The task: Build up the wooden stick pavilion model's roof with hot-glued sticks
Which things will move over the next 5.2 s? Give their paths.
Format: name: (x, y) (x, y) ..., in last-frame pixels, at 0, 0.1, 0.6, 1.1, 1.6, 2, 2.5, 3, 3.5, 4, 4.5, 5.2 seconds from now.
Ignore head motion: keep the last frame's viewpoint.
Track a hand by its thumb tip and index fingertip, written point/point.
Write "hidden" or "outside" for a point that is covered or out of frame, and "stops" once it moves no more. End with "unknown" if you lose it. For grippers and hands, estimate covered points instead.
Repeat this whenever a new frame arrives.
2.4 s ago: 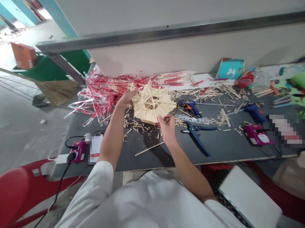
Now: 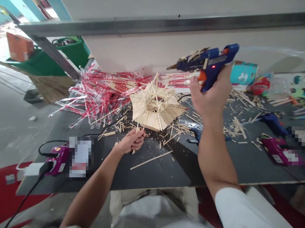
blue hot glue gun with orange trigger: (209, 62) (208, 65) (200, 69) (199, 69) (200, 68) (201, 68) (202, 67) (214, 69) (194, 82) (191, 84) (191, 84) (206, 81)
left hand: (144, 131)/(144, 136) (144, 131)/(144, 136) (144, 131)/(144, 137) (145, 131)/(145, 137) (145, 131)/(145, 137) (145, 132)/(145, 137) (145, 132)/(145, 137) (145, 132)/(145, 138) (145, 132)/(145, 138) (145, 132)/(145, 138) (145, 132)/(145, 138) (146, 138)/(144, 144)
right hand: (191, 79)/(205, 70) (191, 80)/(203, 69) (189, 82)/(197, 72) (188, 81)/(196, 72) (189, 82)/(198, 71) (189, 82)/(198, 71) (189, 82)/(201, 65) (185, 86)/(205, 70) (188, 93)/(192, 78) (189, 95)/(192, 80) (188, 94)/(191, 81) (193, 93)/(203, 82)

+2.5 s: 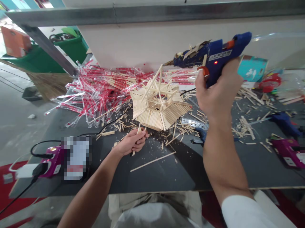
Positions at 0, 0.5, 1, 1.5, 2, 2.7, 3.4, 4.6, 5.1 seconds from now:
blue hot glue gun with orange trigger: (215, 56) (231, 57) (203, 75) (199, 77) (199, 77) (216, 74) (207, 114) stops
bunch of short wooden sticks: (138, 134) (138, 134) (138, 135) (138, 134) (138, 135) (141, 136) (148, 144) (159, 130) (154, 101)
single wooden stick: hidden hidden hidden hidden hidden hidden hidden (172, 131) (168, 119)
left hand: (146, 131)/(146, 137) (146, 131)/(146, 137) (146, 131)/(146, 137) (146, 131)/(146, 137) (146, 131)/(146, 138) (147, 137)/(145, 144) (150, 145)/(156, 151) (174, 133)/(169, 132) (176, 104)/(167, 108)
right hand: (198, 75)/(213, 54) (193, 79)/(218, 60) (196, 88)/(200, 71) (195, 90)/(199, 74) (194, 90)/(198, 75) (201, 88)/(213, 76) (208, 129)/(206, 125) (175, 134)/(179, 127) (169, 126)/(169, 131)

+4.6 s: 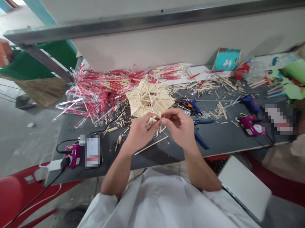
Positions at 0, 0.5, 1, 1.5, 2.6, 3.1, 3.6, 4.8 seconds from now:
bunch of short wooden sticks: (151, 121) (145, 102) (131, 89) (136, 87) (140, 86) stops
single wooden stick: (159, 120) (157, 113) (152, 102) (152, 103) (152, 99) stops
left hand: (160, 122)/(158, 122) (160, 102)/(155, 106) (144, 86)/(140, 87) (151, 88)/(142, 84) stops
right hand: (160, 122)/(163, 117) (157, 118)/(158, 121) (155, 106)/(156, 110) (154, 106)/(155, 108) stops

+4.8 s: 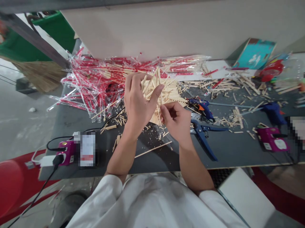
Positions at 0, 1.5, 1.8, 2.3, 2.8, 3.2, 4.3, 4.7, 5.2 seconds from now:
bunch of short wooden sticks: (145, 82) (139, 79) (142, 76) (143, 77) (142, 78) stops
single wooden stick: (159, 100) (160, 84) stops
left hand: (164, 86)/(150, 79) (157, 76)/(153, 67) (160, 73)/(157, 66) (158, 75)/(157, 70) stops
right hand: (161, 107)/(162, 111) (156, 80)/(159, 83) (156, 77)/(159, 84) stops

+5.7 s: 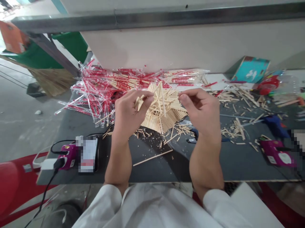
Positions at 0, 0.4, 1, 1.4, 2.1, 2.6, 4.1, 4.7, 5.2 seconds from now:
bunch of short wooden sticks: (140, 102) (152, 111) (155, 110) (148, 110) (151, 99) (150, 99) (131, 121) (123, 113) (120, 115)
left hand: (153, 97)/(154, 96) (159, 111)/(160, 109) (161, 112)/(161, 111) (156, 107)/(159, 107) (158, 95)/(163, 85) (158, 95)/(161, 86) (143, 125)/(138, 123) (133, 114)/(134, 111) (130, 114)/(130, 111)
right hand: (180, 95)/(178, 96) (163, 113)/(165, 112) (161, 113)/(164, 110) (168, 97)/(170, 93) (163, 95)/(163, 91) (166, 94)/(166, 88) (176, 122)/(179, 116) (163, 132)/(170, 129) (179, 134)/(180, 130)

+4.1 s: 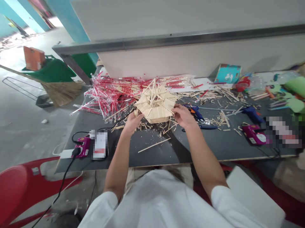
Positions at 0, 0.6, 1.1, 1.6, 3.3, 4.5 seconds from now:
blue hot glue gun with orange trigger: (193, 110) (193, 110) (193, 110) (192, 110) hidden (178, 89)
bunch of short wooden sticks: (136, 113) (130, 107) (127, 109) (143, 127) (144, 135) (144, 135)
left hand: (146, 115)/(142, 115) (138, 107)/(138, 107) (135, 108)/(135, 107) (145, 126)/(148, 130) (148, 125)/(149, 132) (148, 125)/(149, 131)
right hand: (171, 110)/(173, 107) (161, 118)/(166, 117) (174, 120)/(175, 119) (192, 113)/(196, 111) unknown

